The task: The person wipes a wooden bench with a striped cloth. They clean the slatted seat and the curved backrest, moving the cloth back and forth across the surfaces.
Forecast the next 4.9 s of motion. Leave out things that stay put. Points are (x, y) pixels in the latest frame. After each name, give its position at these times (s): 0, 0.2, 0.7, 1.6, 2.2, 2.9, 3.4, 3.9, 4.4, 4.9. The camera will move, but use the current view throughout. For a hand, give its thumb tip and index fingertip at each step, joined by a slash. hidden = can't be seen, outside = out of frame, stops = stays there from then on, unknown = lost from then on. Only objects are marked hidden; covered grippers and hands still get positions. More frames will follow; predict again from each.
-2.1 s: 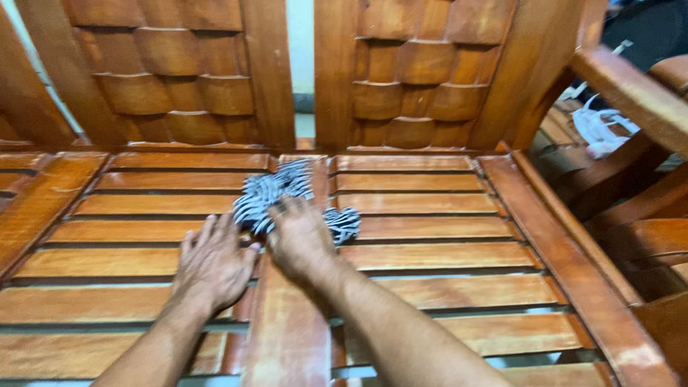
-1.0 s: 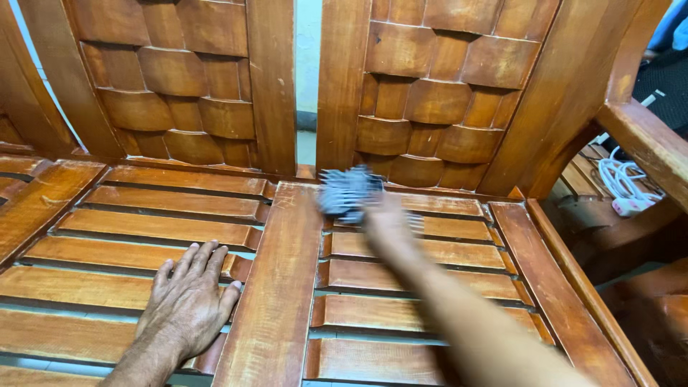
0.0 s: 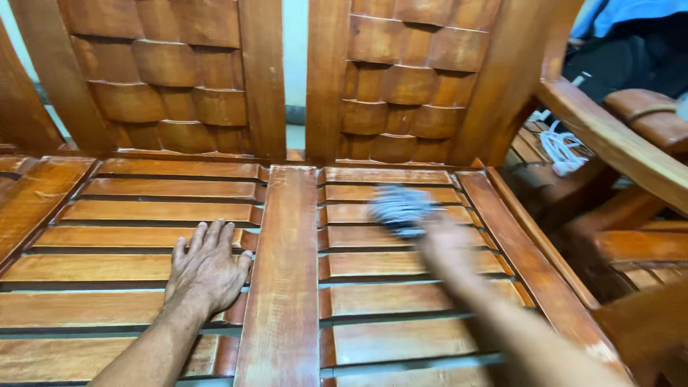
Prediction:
black-and-white striped cloth: (403, 211) (530, 239) (551, 309) (488, 208) (453, 189) (449, 202) (509, 200) (466, 182) (474, 188) (442, 181)
left hand: (248, 253)/(226, 224) (255, 252)/(234, 220) (249, 250)/(233, 221) (418, 229)/(389, 203) stops
right hand: (425, 236)/(417, 218) (526, 269)/(536, 256) (549, 349)/(567, 335) (476, 220)/(493, 207) (446, 180)/(451, 170) (441, 191)/(450, 179) (508, 171)/(522, 179) (446, 187)/(467, 166) (458, 190)/(477, 180) (424, 177)/(448, 154)

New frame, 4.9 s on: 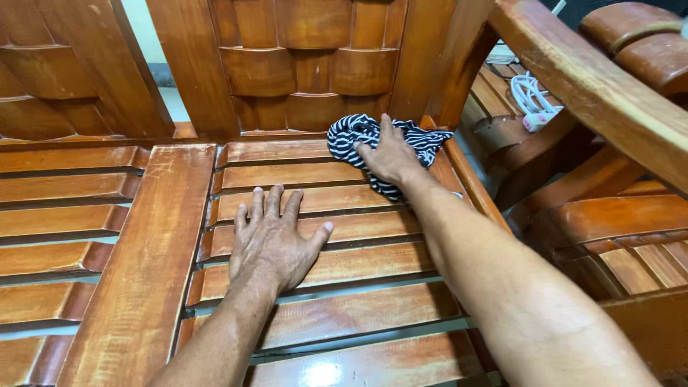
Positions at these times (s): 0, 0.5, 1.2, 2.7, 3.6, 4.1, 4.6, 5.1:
black-and-white striped cloth: (382, 148) (392, 167) (346, 192) (368, 375) outside (457, 290) (243, 312) (231, 224)
left hand: (330, 225)/(295, 188) (331, 230)/(295, 192) (305, 222)/(283, 188) (194, 292)/(191, 248) (189, 304)/(190, 250) (167, 296)/(175, 254) (136, 302)/(123, 255) (153, 296)/(119, 255)
right hand: (356, 146)/(389, 112) (367, 182)/(391, 163) (338, 227)/(344, 196) outside/(368, 377) outside (431, 302)/(449, 287) (306, 333)/(292, 301) (237, 266)/(231, 233)

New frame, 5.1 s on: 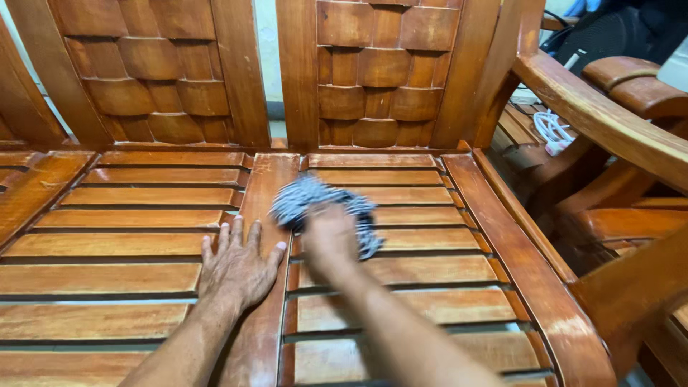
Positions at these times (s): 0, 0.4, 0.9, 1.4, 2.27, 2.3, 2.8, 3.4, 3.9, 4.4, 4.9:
black-and-white striped cloth: (320, 209) (435, 183) (278, 192) (416, 162) (420, 160) (400, 162) (476, 184) (470, 186) (314, 226) (439, 219) (515, 263)
right hand: (324, 240)/(319, 217) (450, 208)/(457, 199) (291, 215)/(285, 200) (415, 151)/(419, 166) (398, 174)/(413, 171) (383, 175)/(397, 172) (473, 210)/(473, 202) (466, 181)/(465, 170) (323, 263)/(291, 238) (416, 229)/(416, 210) (496, 275)/(487, 248)

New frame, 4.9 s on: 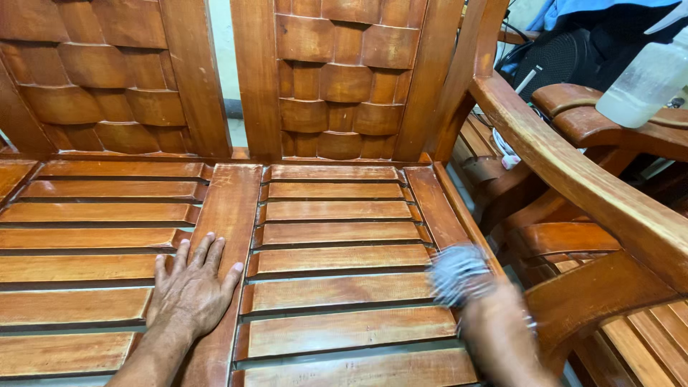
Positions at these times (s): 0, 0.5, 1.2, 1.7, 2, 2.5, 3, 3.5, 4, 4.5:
black-and-white striped cloth: (467, 279) (258, 274) (257, 249) (213, 249) outside (246, 219) outside (165, 229) (61, 242) (260, 249)
left hand: (237, 265)/(219, 238) (234, 266)/(218, 238) (260, 232)/(227, 218) (226, 250)/(227, 233) (15, 269)/(6, 246) (280, 232)/(277, 221) (33, 265)/(27, 247) (176, 225)/(191, 230) (63, 283)/(58, 244) (267, 278)/(283, 257)
right hand: (449, 291)/(442, 264) (264, 245)/(260, 228) (322, 231)/(334, 214) (320, 232)/(331, 215) (321, 233)/(333, 215) (322, 233)/(335, 215) (322, 232)/(335, 216) (318, 234)/(331, 217) (315, 229)/(328, 216) (319, 230)/(333, 219)

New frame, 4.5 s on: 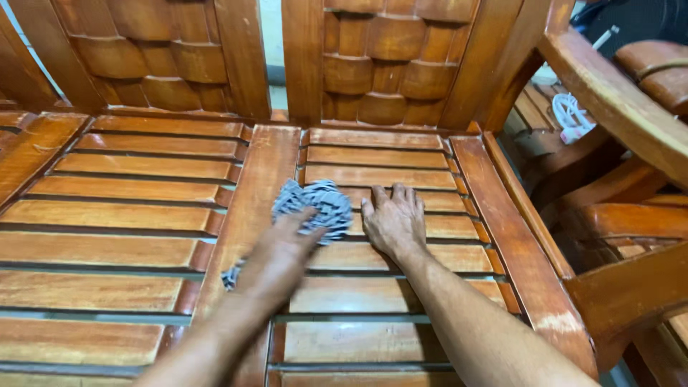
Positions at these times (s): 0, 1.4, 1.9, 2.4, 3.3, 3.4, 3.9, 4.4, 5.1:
black-and-white striped cloth: (307, 215) (331, 211) (57, 226) (292, 181) (302, 206) (293, 194) (342, 186) (281, 146) (427, 155)
left hand: (312, 244)/(329, 225) (380, 253)/(366, 208) (108, 226)/(89, 201) (312, 198)/(315, 171) (182, 215)/(145, 194) stops
right hand: (364, 200)/(378, 189) (369, 216)/(374, 184) (361, 201)/(373, 184) (360, 202)/(373, 186) (315, 188)/(342, 164) (279, 197)/(309, 168) (366, 175)/(364, 185) (292, 125)/(293, 135) (444, 167)/(443, 155)

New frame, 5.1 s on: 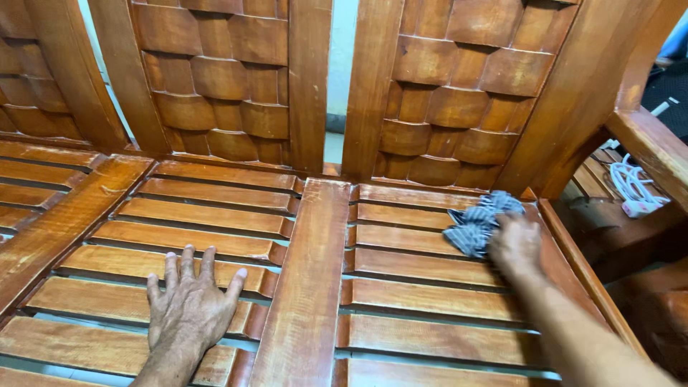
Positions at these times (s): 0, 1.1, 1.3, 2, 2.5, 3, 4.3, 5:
black-and-white striped cloth: (482, 221) (352, 292) (344, 322) (373, 224) (388, 195) (385, 192) outside (542, 31)
left hand: (241, 274)/(206, 250) (238, 275)/(205, 250) (237, 274)/(207, 249) (237, 274)/(203, 249) (237, 276)/(202, 248) (238, 282)/(203, 253) (258, 238)/(235, 213) (261, 247)/(240, 223)
right hand: (500, 235)/(498, 222) (363, 328)/(355, 305) (370, 356)/(355, 338) (380, 245)/(380, 228) (385, 213)/(395, 194) (383, 208)/(392, 193) outside (539, 17)/(556, 10)

